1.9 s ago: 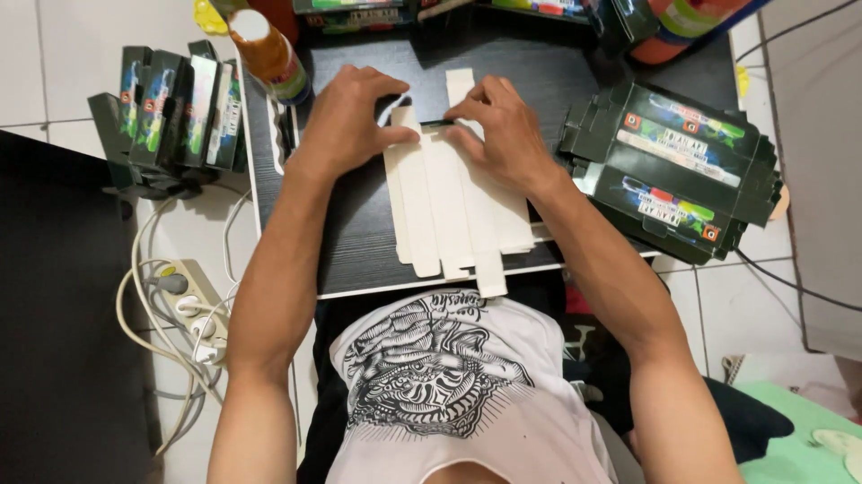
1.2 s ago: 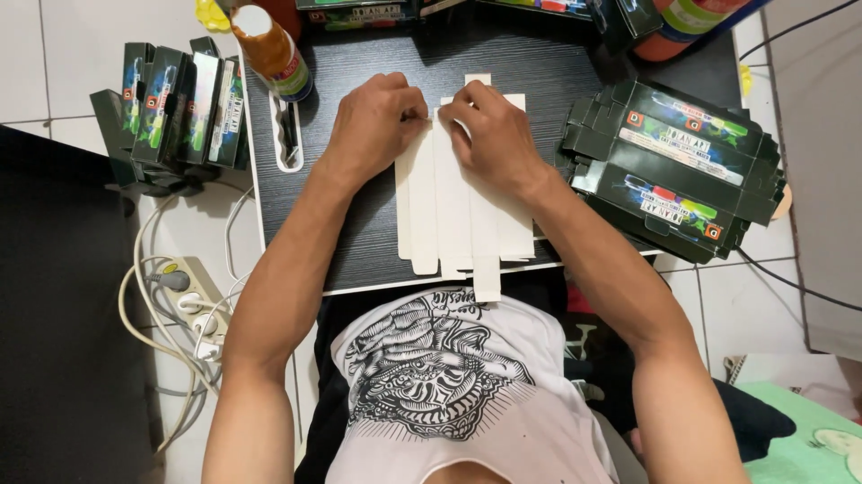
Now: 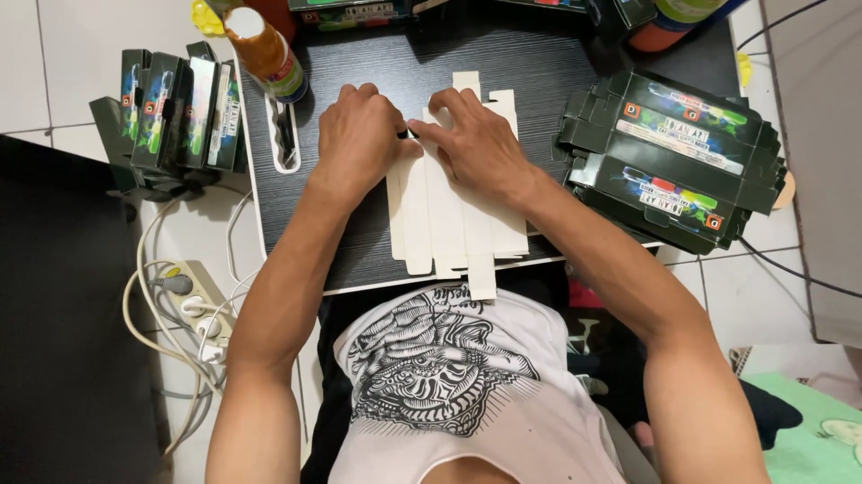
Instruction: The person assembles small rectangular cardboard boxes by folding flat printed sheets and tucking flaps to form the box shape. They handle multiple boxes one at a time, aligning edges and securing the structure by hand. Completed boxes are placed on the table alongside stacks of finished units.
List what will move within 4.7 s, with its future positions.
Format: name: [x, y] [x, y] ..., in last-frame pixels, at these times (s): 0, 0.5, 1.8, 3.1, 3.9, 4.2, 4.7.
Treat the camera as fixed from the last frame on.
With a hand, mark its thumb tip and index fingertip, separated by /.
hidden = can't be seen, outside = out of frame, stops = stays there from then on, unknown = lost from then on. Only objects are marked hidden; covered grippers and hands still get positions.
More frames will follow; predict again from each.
flat printed cardboard box sheet, dark green with white back: [457, 186] [451, 183] [465, 147] [465, 168] [466, 168] [465, 168] [460, 163]
left hand: [416, 149]/[399, 135] [415, 129]/[400, 118] [426, 101]/[417, 74] [425, 124]/[421, 109] [418, 128]/[409, 118] [420, 129]/[403, 123] [410, 78]/[398, 87]
right hand: [441, 141]/[409, 123] [440, 135]/[435, 120] [489, 87]/[543, 67] [448, 131]/[425, 100] [444, 138]/[416, 104] [450, 123]/[432, 97] [441, 123]/[458, 66]

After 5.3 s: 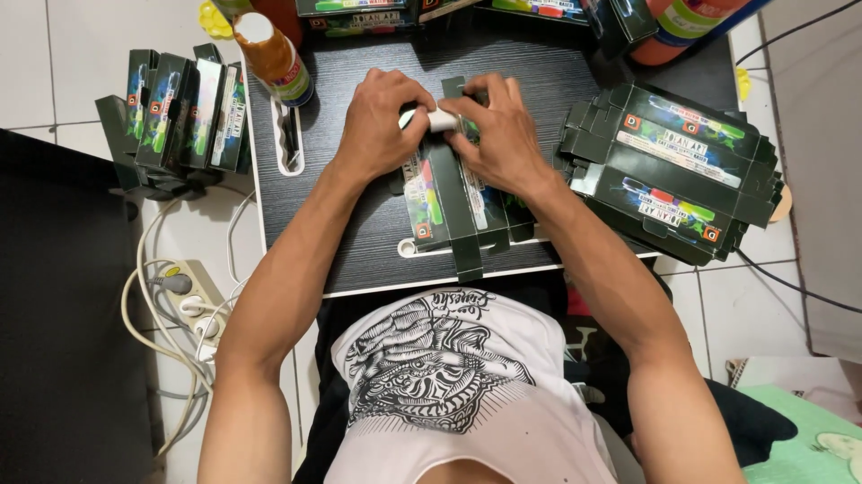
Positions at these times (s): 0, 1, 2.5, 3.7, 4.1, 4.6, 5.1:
left hand: [422, 108]/[430, 111] [432, 128]/[425, 112] [437, 93]/[430, 92] [398, 60]/[400, 48] [403, 53]/[409, 48] [445, 113]/[436, 78] [450, 128]/[443, 123]
right hand: [450, 133]/[443, 104] [448, 133]/[442, 105] [444, 132]/[444, 93] [451, 126]/[472, 66] [449, 114]/[449, 54] [449, 92]/[447, 89] [466, 126]/[455, 101]

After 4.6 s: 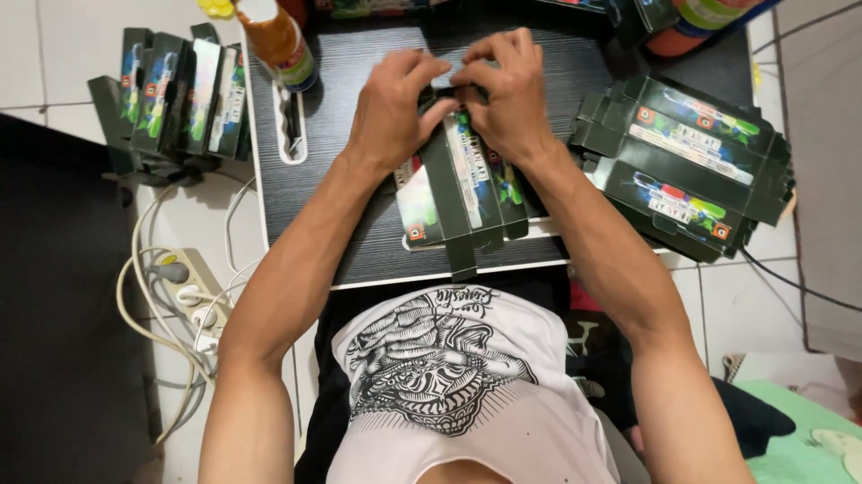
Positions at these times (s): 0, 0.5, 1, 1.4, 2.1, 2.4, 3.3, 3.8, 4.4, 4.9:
flat printed cardboard box sheet, dark green with white back: [457, 167] [455, 168] [457, 166] [458, 168] [460, 164] [460, 168] [461, 166] [461, 165] [498, 128] [527, 66]
left hand: [453, 103]/[445, 66] [458, 119]/[451, 113] [450, 120]/[433, 122] [449, 116]/[430, 119] [441, 70]/[436, 78] [439, 74]/[436, 72] [472, 100]/[466, 95] [476, 90]/[465, 92] [446, 65]/[410, 20] [438, 97]/[437, 83]
right hand: [458, 81]/[456, 78] [474, 117]/[463, 91] [477, 114]/[467, 97] [474, 117]/[461, 97] [474, 99]/[497, 40] [476, 103]/[482, 72] [479, 110]/[482, 84] [485, 111]/[494, 83] [567, 49]/[577, 49] [691, 37]/[635, 29]

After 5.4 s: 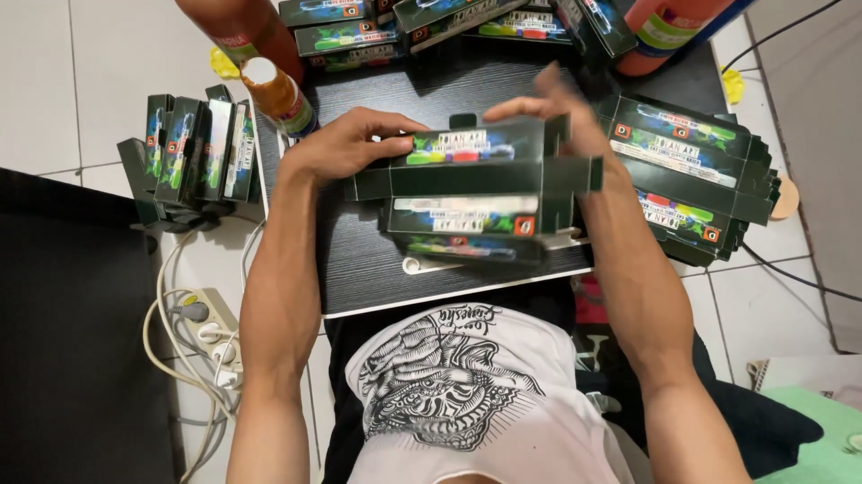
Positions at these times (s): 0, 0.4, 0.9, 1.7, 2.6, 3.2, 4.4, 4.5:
flat printed cardboard box sheet, dark green with white back: [469, 195] [449, 173] [435, 206] [446, 209] [448, 208] [449, 209] [447, 195] [451, 198]
left hand: [412, 145]/[434, 137] [390, 87]/[392, 72] [436, 130]/[428, 115] [432, 129]/[429, 126] [439, 134]/[428, 134] [440, 133]/[430, 134] [430, 126]/[410, 68] [427, 133]/[413, 74]
right hand: [550, 67]/[491, 118] [497, 138]/[494, 121] [462, 167]/[469, 141] [460, 153]/[454, 133] [469, 136]/[465, 115] [464, 139]/[453, 123] [467, 103]/[461, 91] [465, 110]/[466, 84]

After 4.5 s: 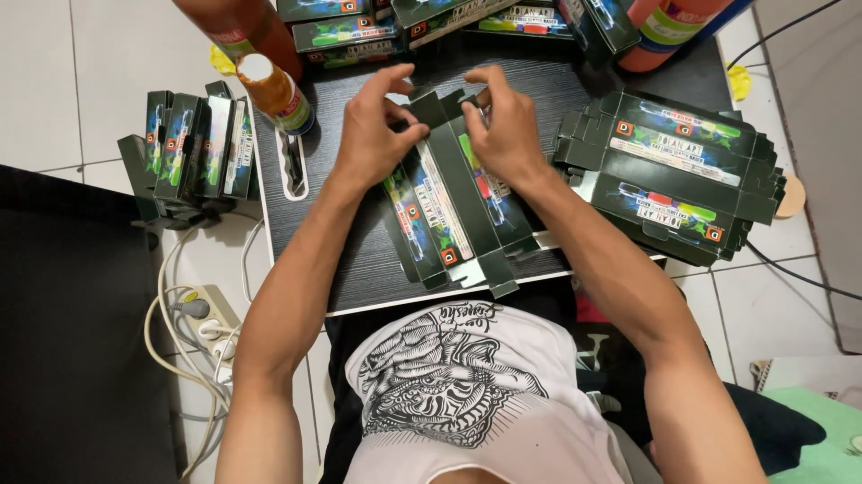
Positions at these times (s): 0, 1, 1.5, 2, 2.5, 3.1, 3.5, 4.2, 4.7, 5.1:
flat printed cardboard box sheet, dark green with white back: [450, 195] [451, 204] [450, 202] [456, 194] [457, 192] [456, 192] [465, 191] [464, 214] [458, 206] [466, 208]
left hand: [427, 129]/[412, 68] [437, 129]/[436, 122] [422, 124]/[431, 119] [442, 138]/[435, 133] [442, 137]/[431, 134] [441, 139]/[433, 133] [459, 164]/[444, 139] [438, 116]/[443, 104] [446, 115]/[446, 108] [450, 125]/[452, 115]
right hand: [465, 105]/[466, 79] [456, 133]/[458, 118] [462, 140]/[446, 128] [445, 146]/[447, 114] [452, 136]/[443, 123] [451, 136]/[439, 122] [460, 126]/[455, 117] [458, 119]/[453, 104] [473, 113]/[451, 100] [455, 113]/[452, 114]

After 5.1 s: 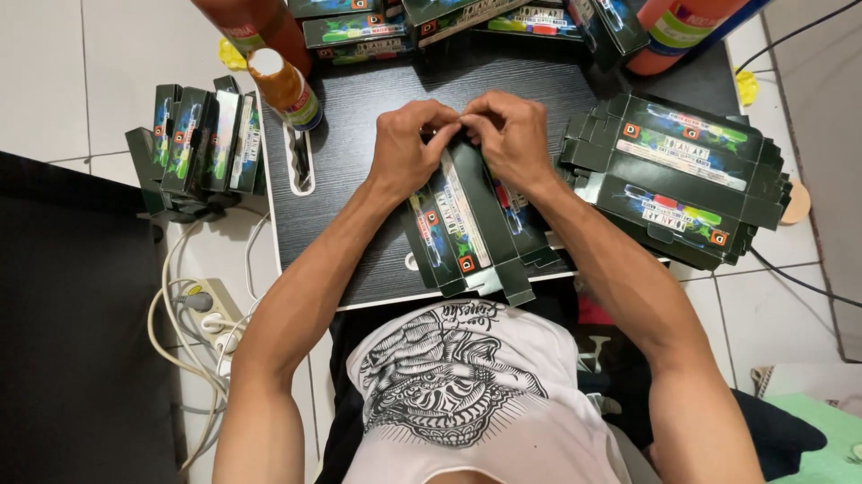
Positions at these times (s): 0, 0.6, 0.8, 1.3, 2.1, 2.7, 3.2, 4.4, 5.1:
flat printed cardboard box sheet, dark green with white back: [471, 208] [464, 188] [464, 183] [461, 192] [465, 194] [471, 194] [470, 194] [489, 190] [485, 190]
left hand: [458, 125]/[460, 115] [456, 120]/[451, 105] [440, 124]/[418, 73] [440, 140]/[428, 92] [439, 125]/[423, 88] [444, 158]/[440, 147] [435, 154]/[423, 158] [442, 114]/[439, 119] [440, 121]/[432, 115]
right hand: [463, 113]/[460, 115] [466, 112]/[463, 110] [484, 121]/[469, 121] [462, 119]/[470, 83] [450, 138]/[455, 105] [452, 153]/[445, 135] [454, 146]/[450, 138] [474, 107]/[474, 108] [469, 107]/[466, 109]

